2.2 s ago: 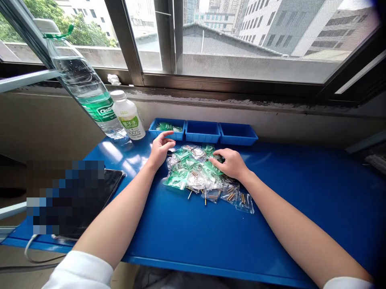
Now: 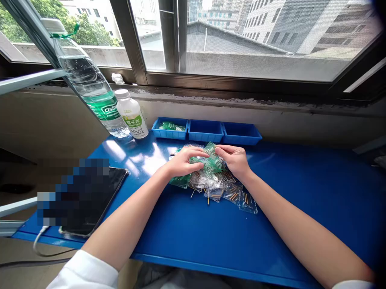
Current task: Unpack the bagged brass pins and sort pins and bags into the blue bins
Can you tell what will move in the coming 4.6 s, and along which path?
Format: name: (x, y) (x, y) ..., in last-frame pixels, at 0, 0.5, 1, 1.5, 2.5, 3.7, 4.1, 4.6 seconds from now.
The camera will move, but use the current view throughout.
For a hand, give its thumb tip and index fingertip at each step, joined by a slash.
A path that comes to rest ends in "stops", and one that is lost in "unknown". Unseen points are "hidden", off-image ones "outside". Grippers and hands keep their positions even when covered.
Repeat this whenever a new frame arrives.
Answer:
small green plastic bag: (209, 149) (179, 121) (178, 127) (178, 127) (178, 127) (178, 127) hidden hidden
small green plastic bag: (215, 164) (215, 164) (215, 164) (215, 164) (216, 164) (194, 132) (179, 125) (178, 125)
left hand: (204, 166)/(211, 159) (186, 140)/(181, 124) (178, 138)/(173, 125) (183, 146)/(185, 141) (184, 148)/(187, 145) (188, 150)/(190, 134) (182, 141)/(178, 124) (181, 145)/(175, 127)
right hand: (215, 149)/(214, 147) (220, 145)/(217, 145) (219, 147)/(217, 147) (218, 150)/(216, 150) (216, 158)/(218, 158) (224, 144)/(224, 145) (220, 148)/(220, 149) (219, 149)/(219, 151)

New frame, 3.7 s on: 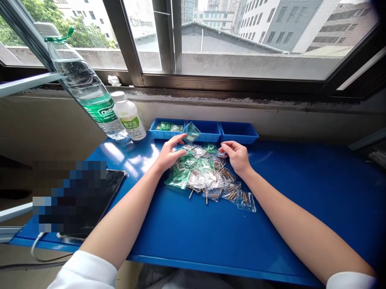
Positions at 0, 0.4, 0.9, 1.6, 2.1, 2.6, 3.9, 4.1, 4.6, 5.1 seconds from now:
small green plastic bag: (191, 132) (177, 126) (175, 126) (175, 126) (175, 126) (175, 126) hidden hidden hidden hidden
small green plastic bag: hidden hidden (198, 163) (198, 163) (198, 163) (201, 161) (209, 151) (201, 142) (172, 127) (172, 126)
left hand: (186, 150)/(188, 134) (180, 142)/(175, 124) (179, 145)/(172, 128) (177, 144)/(172, 128) (181, 149)/(183, 146) (182, 150)/(184, 148) (200, 162)/(207, 157) (194, 155)/(197, 145) (179, 139)/(176, 127) (173, 138)/(167, 124)
right hand: (221, 144)/(221, 145) (218, 147)/(218, 149) (216, 149)/(217, 151) (217, 151)/(216, 151) (206, 171)/(204, 159) (208, 163)/(207, 163) (219, 145)/(215, 151) (219, 145)/(215, 147) (218, 147)/(215, 150) (218, 148)/(216, 152)

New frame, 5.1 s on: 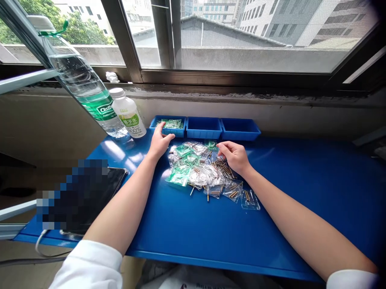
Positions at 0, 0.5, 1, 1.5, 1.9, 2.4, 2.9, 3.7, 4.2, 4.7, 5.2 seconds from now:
small green plastic bag: (211, 146) (211, 146) (211, 146) (211, 148) (214, 141) (207, 147) (167, 114) (170, 123) (170, 123) (170, 123) hidden
left hand: (173, 135)/(167, 122) (175, 139)/(176, 129) (186, 153)/(190, 146) (188, 155)/(192, 148) (187, 151)/(191, 145) (199, 160)/(206, 155) (176, 137)/(171, 123) (167, 137)/(162, 123) (180, 147)/(181, 144) (187, 160)/(187, 146) (186, 156)/(185, 155)
right hand: (219, 145)/(217, 149) (222, 145)/(219, 146) (214, 152)/(213, 142) (215, 150)/(213, 149) (224, 140)/(222, 143) (216, 144)/(215, 147) (223, 139)/(222, 141) (221, 142)/(220, 144) (216, 150)/(215, 147) stops

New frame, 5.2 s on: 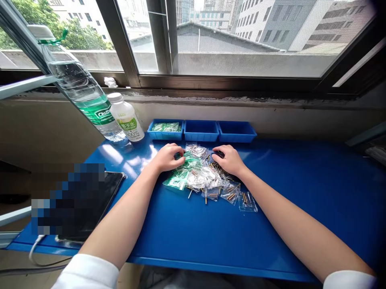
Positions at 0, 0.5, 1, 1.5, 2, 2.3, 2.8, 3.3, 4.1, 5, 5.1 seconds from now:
small green plastic bag: (185, 157) (182, 156) (171, 136) (171, 127) (172, 125) (171, 126) (171, 126) (171, 126) hidden hidden hidden
small green plastic bag: hidden hidden (194, 163) (194, 163) (194, 163) (194, 163) (194, 163) (194, 163) (198, 154) (177, 125) (168, 121)
left hand: (184, 158)/(183, 158) (181, 155)/(182, 154) (169, 134)/(163, 131) (173, 134)/(170, 127) (174, 137)/(172, 127) (175, 139)/(172, 129) (182, 149)/(183, 147) (194, 169)/(191, 160) (195, 156)/(194, 150) (179, 141)/(173, 125) (174, 137)/(164, 122)
right hand: (213, 154)/(212, 151) (213, 155)/(211, 151) (213, 155)/(211, 151) (213, 155)/(211, 152) (213, 155)/(211, 152) (213, 154)/(211, 152) (213, 154)/(211, 152) (213, 155)/(211, 152) (208, 164)/(200, 155) (216, 152)/(213, 145) (216, 153)/(212, 145)

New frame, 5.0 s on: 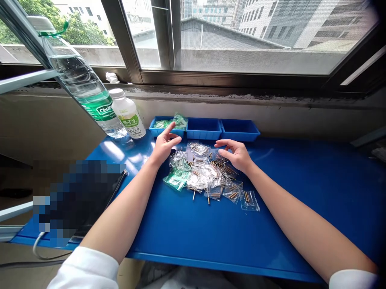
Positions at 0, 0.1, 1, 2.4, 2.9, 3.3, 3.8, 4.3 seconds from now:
small green plastic bag: (179, 122) (170, 118) (172, 124) (172, 124) (172, 124) (172, 124) hidden hidden
small clear plastic bag: (179, 157) (179, 157) (179, 157) (179, 157) (180, 157) (181, 155) (187, 148) (198, 150)
left hand: (181, 139)/(175, 122) (176, 134)/(166, 119) (168, 138)/(165, 125) (178, 150)/(175, 152) (180, 153)/(177, 153) (181, 150)/(178, 152) (183, 141)/(180, 143) (196, 144)/(190, 146)
right hand: (219, 150)/(215, 143) (218, 151)/(215, 143) (217, 151)/(215, 146) (216, 153)/(213, 148) (216, 153)/(213, 148) (216, 153)/(213, 149) (216, 152)/(213, 148) (210, 166)/(200, 155)

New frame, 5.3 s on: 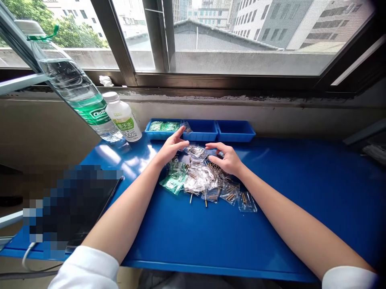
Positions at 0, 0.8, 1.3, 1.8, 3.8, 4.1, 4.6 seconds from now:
thin brass pin: hidden hidden (191, 143) (187, 128) hidden hidden hidden
left hand: (190, 143)/(186, 125) (185, 153)/(187, 153) (187, 152)/(191, 146) (191, 148)/(186, 127) (73, 259)/(57, 248) (86, 242)/(73, 219) (82, 243)/(66, 227)

